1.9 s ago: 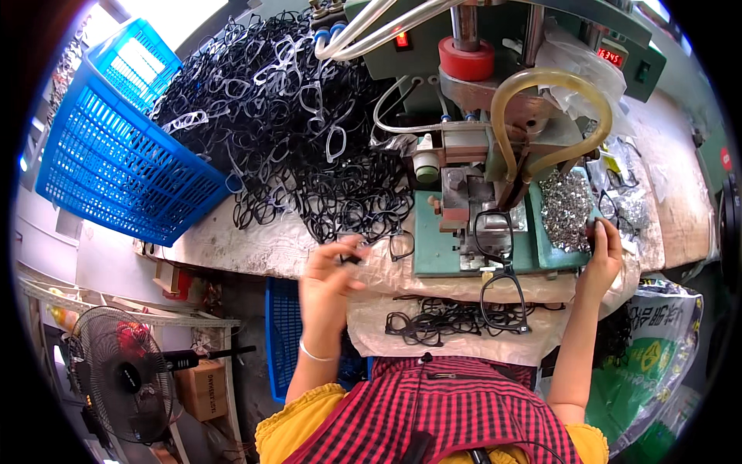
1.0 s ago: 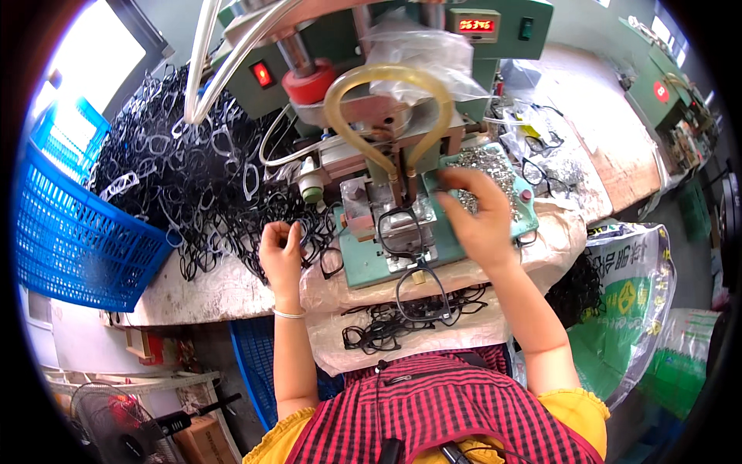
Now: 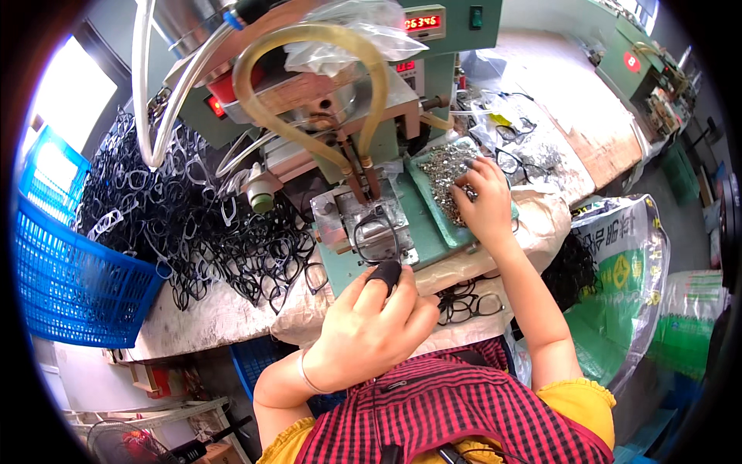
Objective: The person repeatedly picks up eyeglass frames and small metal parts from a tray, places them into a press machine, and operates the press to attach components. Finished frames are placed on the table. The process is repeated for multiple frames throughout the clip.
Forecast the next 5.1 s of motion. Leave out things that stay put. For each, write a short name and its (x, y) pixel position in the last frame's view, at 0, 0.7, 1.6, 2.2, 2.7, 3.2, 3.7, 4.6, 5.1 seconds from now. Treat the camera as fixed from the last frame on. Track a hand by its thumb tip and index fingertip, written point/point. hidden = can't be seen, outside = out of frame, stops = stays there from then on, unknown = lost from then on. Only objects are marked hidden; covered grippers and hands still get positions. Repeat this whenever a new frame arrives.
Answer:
black eyeglass frame: (383, 253) (391, 272) (391, 272) (391, 272) hidden hidden hidden hidden hidden
black eyeglass frame: hidden hidden (244, 241) (246, 241) (398, 273) (390, 269) (390, 269) (390, 269) hidden
black eyeglass frame: hidden hidden hidden hidden hidden hidden hidden (249, 248) (392, 270)
left hand: (414, 310)/(411, 303) (346, 338)/(328, 328) (228, 238)/(241, 234) (232, 241)/(237, 218) (399, 283)/(404, 270) (339, 306)/(341, 290) (216, 283)/(212, 277) (243, 253)/(245, 241) (389, 280)/(397, 268)
right hand: (461, 188)/(465, 180) (456, 174)/(454, 168) (450, 206)/(447, 197) (380, 207)/(394, 165) (463, 194)/(468, 182) (448, 180)/(447, 174) (448, 168)/(445, 158) (388, 206)/(397, 171) (457, 190)/(459, 176)

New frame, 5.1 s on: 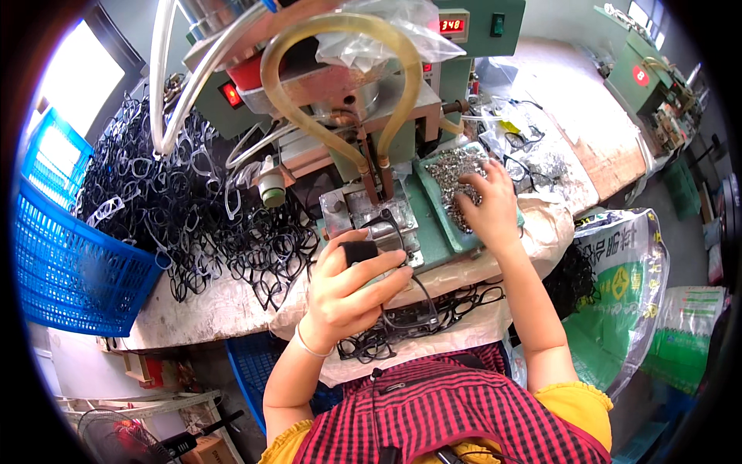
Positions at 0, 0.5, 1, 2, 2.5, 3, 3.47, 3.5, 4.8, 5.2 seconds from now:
clear eyeglass frame: hidden hidden hidden (237, 254) (385, 275) (372, 341) stops
black eyeglass frame: hidden hidden hidden hidden hidden hidden hidden hidden (283, 310) (396, 274)
left hand: (393, 282)/(402, 271) (385, 302)/(383, 289) (199, 262)/(182, 274) (248, 252)/(252, 236) (398, 280)/(404, 273) (341, 311)/(328, 288) (203, 277)/(202, 271) (208, 275)/(206, 269) (300, 302)/(296, 300) (383, 285)/(396, 281)
right hand: (461, 194)/(463, 180) (456, 186)/(460, 175) (463, 174)/(460, 169) (388, 207)/(398, 169) (464, 195)/(467, 185) (440, 184)/(439, 177) (455, 172)/(454, 164) (452, 172)/(451, 164) (402, 219)/(405, 182) (455, 198)/(459, 191)

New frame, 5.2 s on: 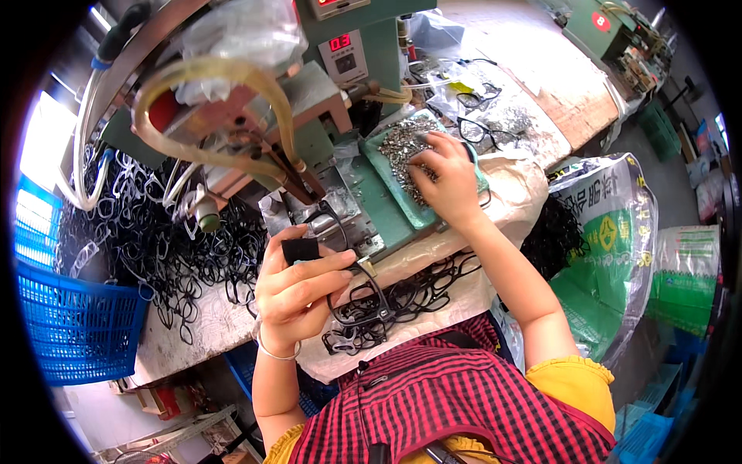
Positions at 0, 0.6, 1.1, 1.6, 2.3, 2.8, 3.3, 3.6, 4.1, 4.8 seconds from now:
black eyeglass frame: hidden hidden hidden (180, 270) (347, 268) (344, 266) (352, 264) stops
black eyeglass frame: hidden hidden hidden hidden hidden hidden hidden hidden (216, 266) (290, 311)
left hand: (340, 280)/(348, 276) (206, 285)/(197, 270) (219, 257)/(218, 256) (185, 262)/(165, 248) (326, 242)/(354, 255) (318, 254)/(346, 252) (219, 301)/(231, 292) (217, 264)/(199, 253) (207, 261)/(209, 261) (245, 278)/(278, 273)
right hand: (412, 171)/(415, 164) (412, 150)/(410, 146) (435, 154)/(433, 146) (341, 193)/(345, 153) (388, 164)/(390, 127) (369, 186)/(364, 185) (372, 176)/(375, 176) (405, 162)/(406, 157) (362, 183)/(359, 170) (390, 183)/(387, 155)

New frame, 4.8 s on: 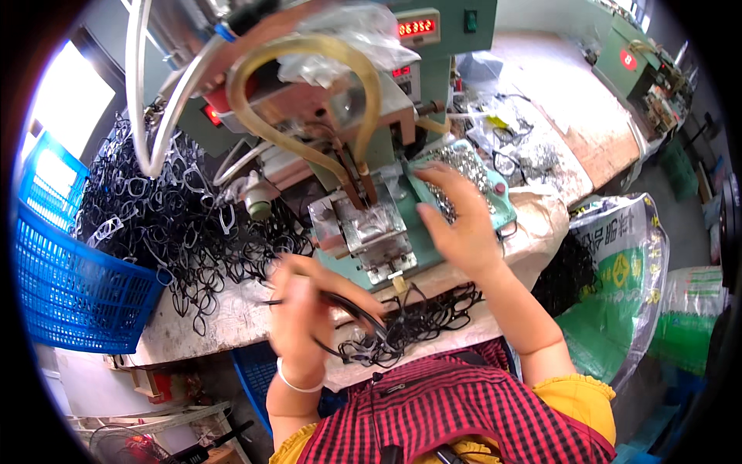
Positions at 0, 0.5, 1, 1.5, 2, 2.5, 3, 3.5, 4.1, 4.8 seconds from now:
black eyeglass frame: (330, 311) (399, 275) (411, 261) (411, 261) (411, 261) (411, 261) hidden hidden hidden hidden
clear eyeglass frame: (226, 217) (226, 217) (226, 217) (226, 217) (226, 217) (213, 226) (361, 278) (377, 260) (388, 274) (388, 274)
left hand: (299, 273)/(328, 273) (392, 248)/(411, 260) (313, 222)/(253, 199) (265, 182)/(275, 180) (271, 199)/(275, 190) (202, 224)/(204, 229) (387, 329)/(358, 334) (424, 317)/(413, 307) (191, 315)/(183, 308) (242, 253)/(247, 251)
right hand: (429, 206)/(430, 179) (466, 178)/(468, 173) (454, 187)/(454, 181) (437, 186)/(436, 178) (407, 194)/(409, 180) (383, 224)/(388, 175) (480, 221)/(485, 208) (440, 199)/(436, 190) (436, 178)/(432, 171) (424, 192)/(420, 182)

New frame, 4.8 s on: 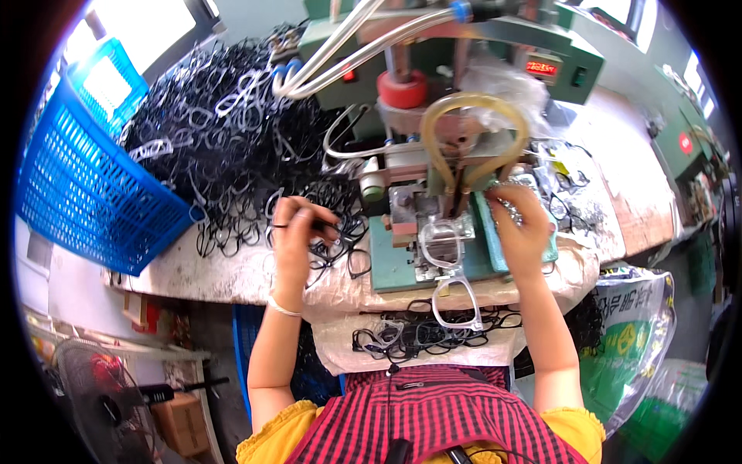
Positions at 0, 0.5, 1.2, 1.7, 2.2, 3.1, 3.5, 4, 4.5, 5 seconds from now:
black eyeglass frame: (306, 227) (314, 227) (455, 275) (452, 283) (452, 283) (452, 283) (452, 283) hidden hidden hidden
clear eyeglass frame: (278, 211) (278, 211) (278, 211) (278, 211) (278, 211) (294, 227) (295, 213) (438, 273) (423, 340) (423, 340)
left hand: (305, 212)/(310, 211) (302, 209)/(320, 196) (459, 255)/(469, 270) (410, 253)/(399, 245) (377, 154)/(351, 137) (289, 211)/(310, 215) (315, 183)/(341, 177) (460, 253)/(467, 268) (383, 220)/(363, 206) (372, 159)/(348, 145)
right hand: (497, 212)/(497, 202) (457, 218)/(472, 187) (520, 210)/(526, 208) (537, 214)/(540, 215) (526, 212)/(526, 204) (462, 212)/(476, 185) (458, 231)/(470, 193) (520, 216)/(524, 212) (539, 222)/(538, 215) (530, 222)/(531, 213)

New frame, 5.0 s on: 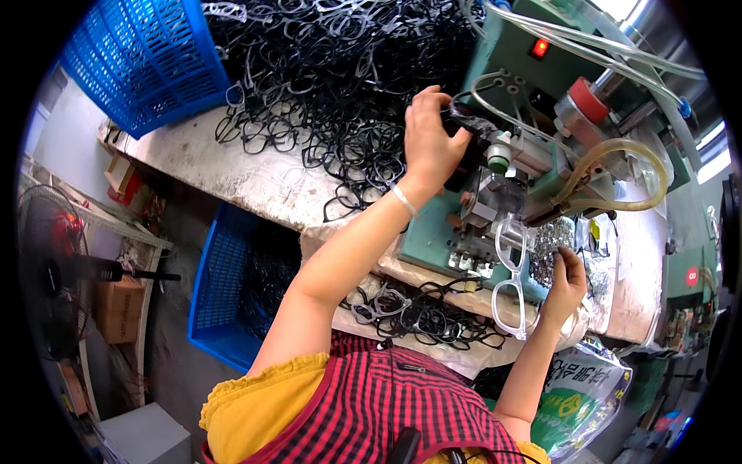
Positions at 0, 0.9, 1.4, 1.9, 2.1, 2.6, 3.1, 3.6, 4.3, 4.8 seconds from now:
black eyeglass frame: hidden (351, 142) (564, 159) (516, 206) (544, 158) (490, 177) (566, 225) (517, 276) stops
left hand: (459, 127)/(444, 101) (340, 124)/(342, 137) (469, 161)/(491, 138) (460, 170)/(497, 158) (485, 123)/(506, 113) (418, 172)/(440, 160) (501, 227)/(513, 223) (495, 283)/(517, 279) (465, 126)/(445, 101) (344, 129)/(338, 120)
right hand: (559, 259)/(562, 252) (525, 222)/(544, 202) (552, 226)/(556, 206) (552, 253)/(553, 249) (571, 263)/(573, 255) (530, 221)/(538, 211) (529, 244)/(545, 219) (542, 250)/(546, 245) (558, 254)/(560, 248) (545, 240)/(551, 232)

